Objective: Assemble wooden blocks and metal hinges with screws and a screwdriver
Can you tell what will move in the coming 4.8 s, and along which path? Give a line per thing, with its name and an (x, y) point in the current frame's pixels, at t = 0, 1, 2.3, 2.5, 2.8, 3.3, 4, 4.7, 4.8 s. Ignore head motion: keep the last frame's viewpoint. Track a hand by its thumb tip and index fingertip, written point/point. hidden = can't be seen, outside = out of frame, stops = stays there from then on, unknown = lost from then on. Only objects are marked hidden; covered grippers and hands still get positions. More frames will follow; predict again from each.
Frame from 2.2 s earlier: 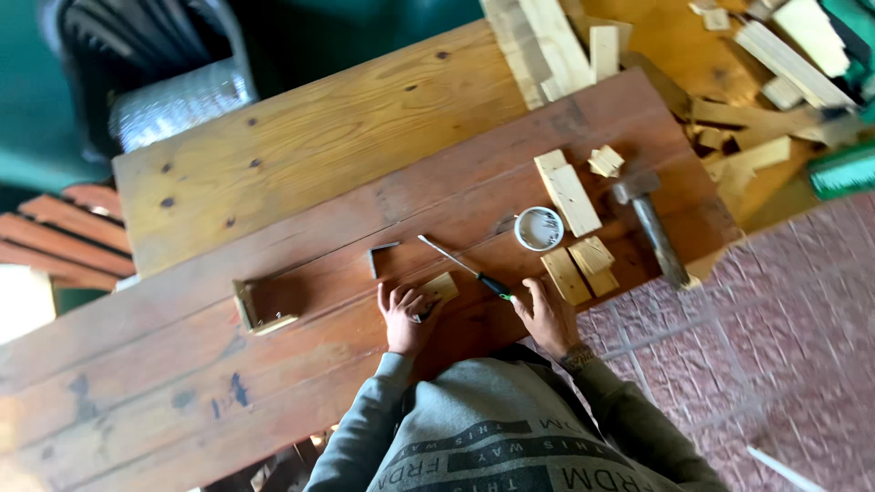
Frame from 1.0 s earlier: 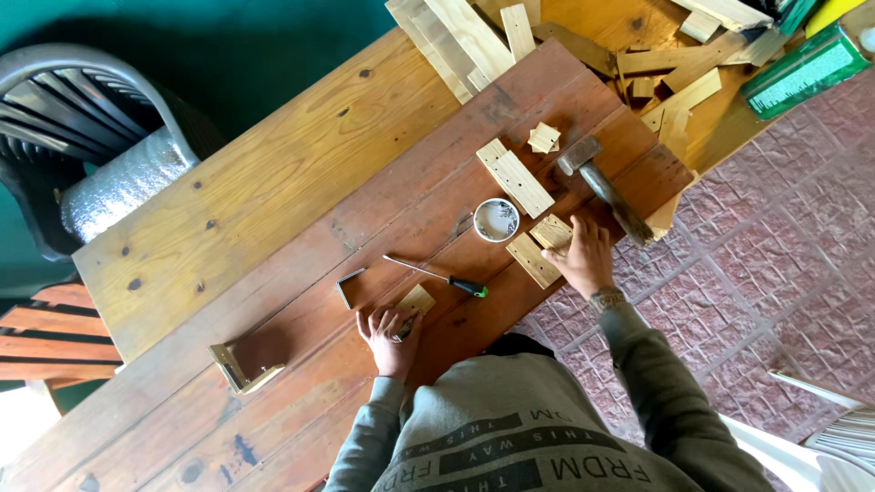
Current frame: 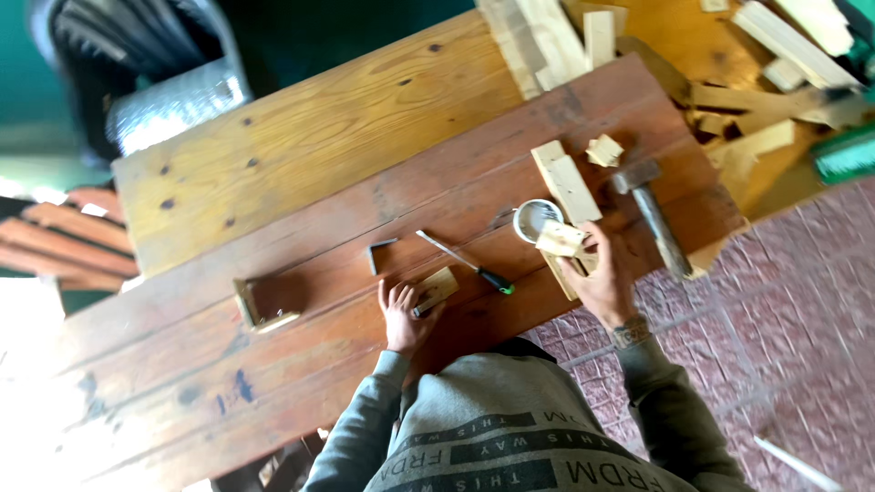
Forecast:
small wooden block with metal bracket: (435, 287) (389, 301) (439, 333) (437, 340) (425, 340) (395, 317) (400, 311) (438, 306) (438, 307)
small drilled wooden block: (561, 241) (421, 295) (402, 303) (402, 303) (402, 303) (404, 305) (413, 303) (451, 295) (451, 296)
left hand: (447, 304)/(429, 288) (398, 318)/(372, 293) (424, 322)/(420, 318) (424, 331)/(419, 323) (419, 333)/(408, 316) (407, 332)/(386, 299) (416, 328)/(392, 296) (450, 321)/(432, 290) (451, 321)/(433, 289)
right hand: (561, 259)/(584, 223) (429, 307)/(402, 269) (427, 325)/(427, 320) (426, 328)/(428, 327) (410, 325)/(420, 332) (423, 313)/(407, 285) (425, 315)/(410, 287) (461, 305)/(455, 284) (461, 304)/(454, 284)

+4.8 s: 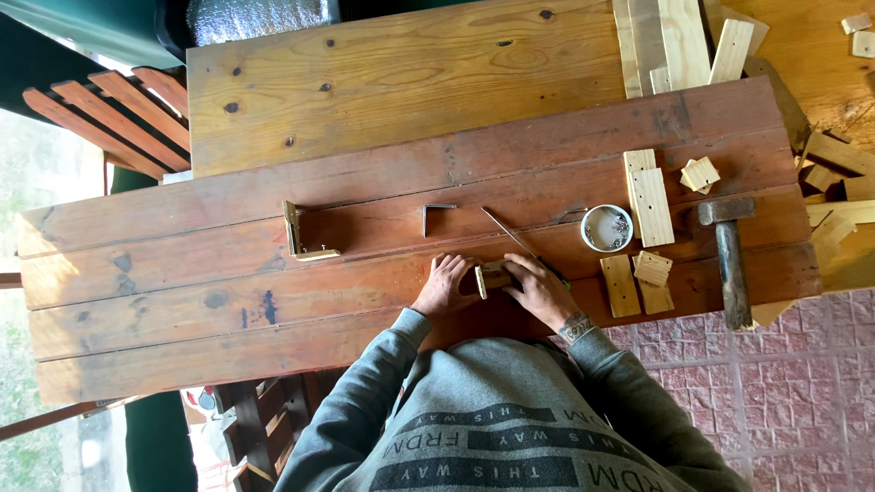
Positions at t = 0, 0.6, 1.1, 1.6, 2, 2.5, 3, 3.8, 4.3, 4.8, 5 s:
right hand: (504, 287)/(502, 265) (505, 287)/(501, 264) (506, 285)/(500, 261) (503, 286)/(500, 262) (505, 285)/(501, 258) (504, 286)/(503, 258) (503, 288)/(507, 266) (497, 292)/(505, 280) (501, 293)/(506, 281) (596, 233)/(587, 220) (592, 234)/(584, 225)

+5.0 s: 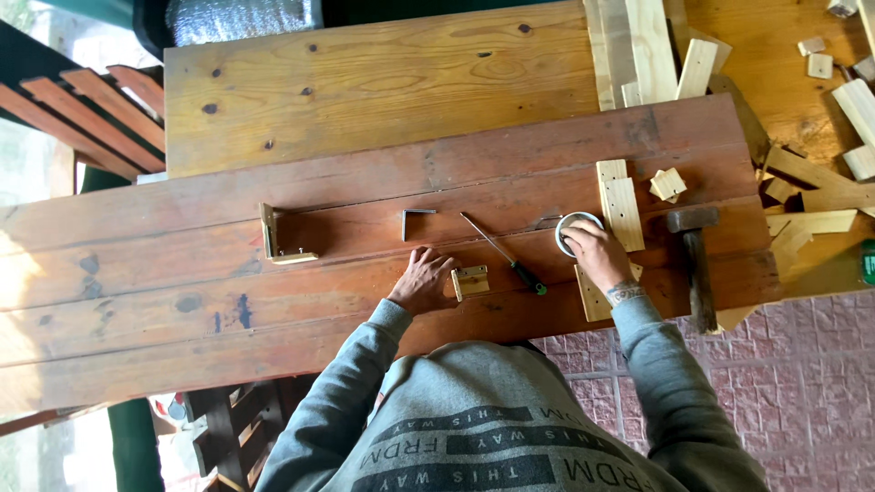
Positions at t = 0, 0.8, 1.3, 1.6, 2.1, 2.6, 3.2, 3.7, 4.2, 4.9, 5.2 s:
right hand: (566, 240)/(559, 232) (568, 234)/(565, 234) (572, 237)/(568, 236) (573, 236)/(573, 235) (470, 277)/(469, 269) (461, 282)/(465, 269) (461, 280)/(465, 267) (462, 281)/(468, 272) (462, 280)/(460, 268) (469, 281)/(469, 275) (472, 279)/(470, 271)

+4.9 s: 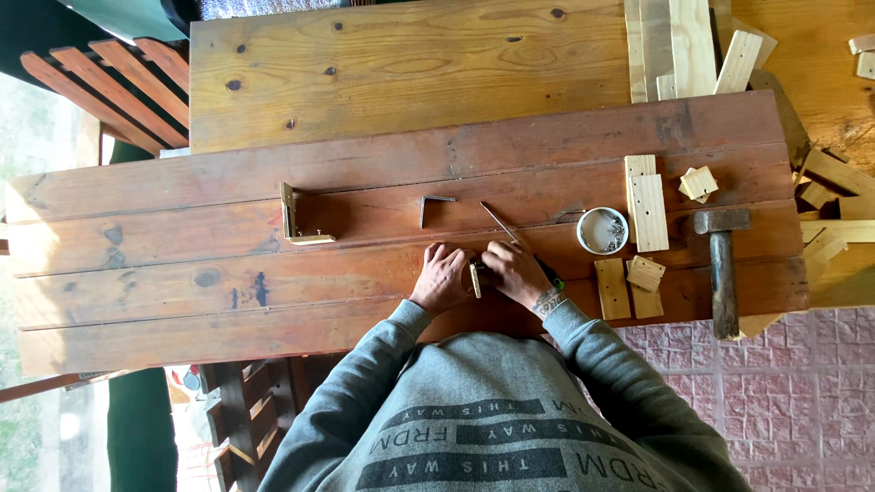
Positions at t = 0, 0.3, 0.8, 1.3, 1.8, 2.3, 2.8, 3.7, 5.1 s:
right hand: (486, 271)/(487, 265) (489, 269)/(487, 261) (487, 275)/(487, 262) (492, 270)/(488, 263) (497, 268)/(493, 258) (608, 237)/(613, 225) (599, 236)/(605, 236) (499, 259)/(501, 253) (497, 257)/(492, 254)

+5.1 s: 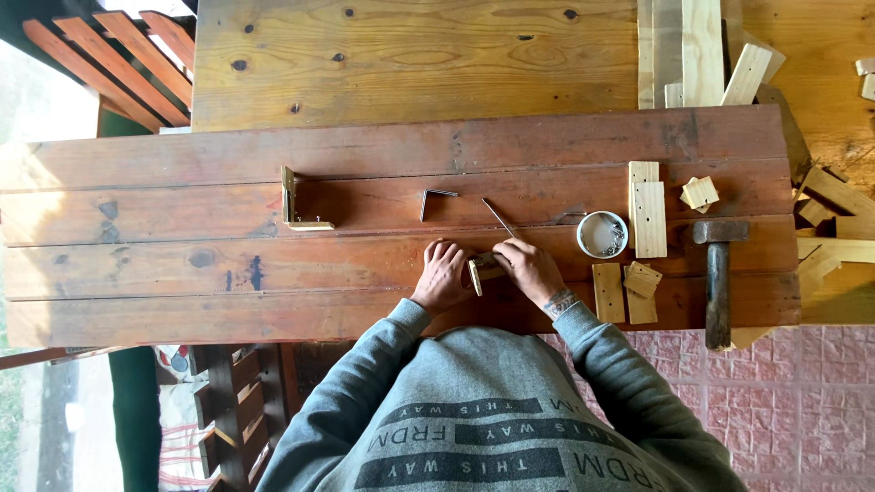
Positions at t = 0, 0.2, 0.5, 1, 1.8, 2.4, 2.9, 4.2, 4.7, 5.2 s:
screwdriver with black and green handle: (510, 230) (510, 230) (510, 230) (510, 230) (510, 230) (510, 230) (524, 246) (537, 255) (528, 257) (526, 254)
right hand: (497, 256)/(492, 252) (497, 259)/(492, 253) (499, 259)/(493, 255) (499, 254)/(502, 253) (494, 261)/(503, 252) (502, 255)/(503, 254) (526, 262)/(539, 254) (569, 257)/(559, 251) stops

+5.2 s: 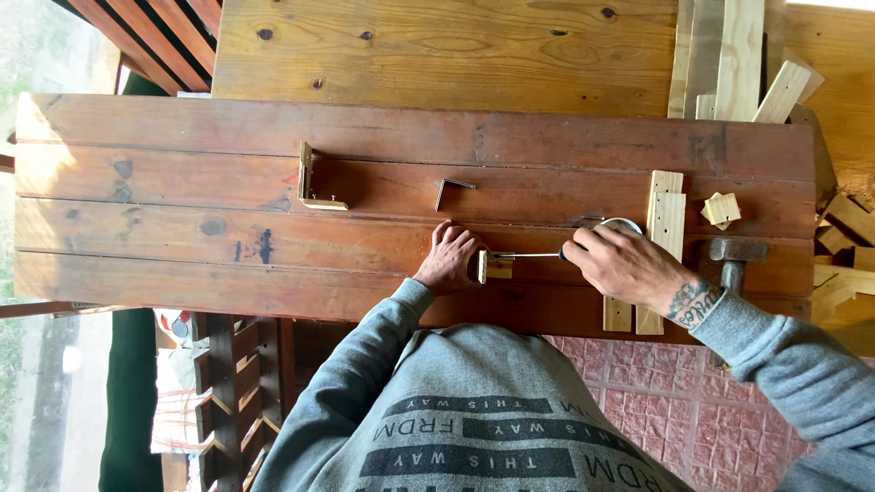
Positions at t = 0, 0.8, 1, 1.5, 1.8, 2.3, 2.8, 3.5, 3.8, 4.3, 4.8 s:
screwdriver with black and green handle: (552, 254) (522, 253) (522, 253) (512, 248) hidden hidden hidden hidden hidden hidden hidden
right hand: (581, 260)/(577, 254) (548, 260)/(552, 255) (547, 262)/(550, 253) (535, 247)/(546, 250) (524, 254)/(530, 252) (516, 254)/(516, 252) (509, 259)/(521, 267) (500, 260)/(512, 267) (498, 257)/(507, 265) stops

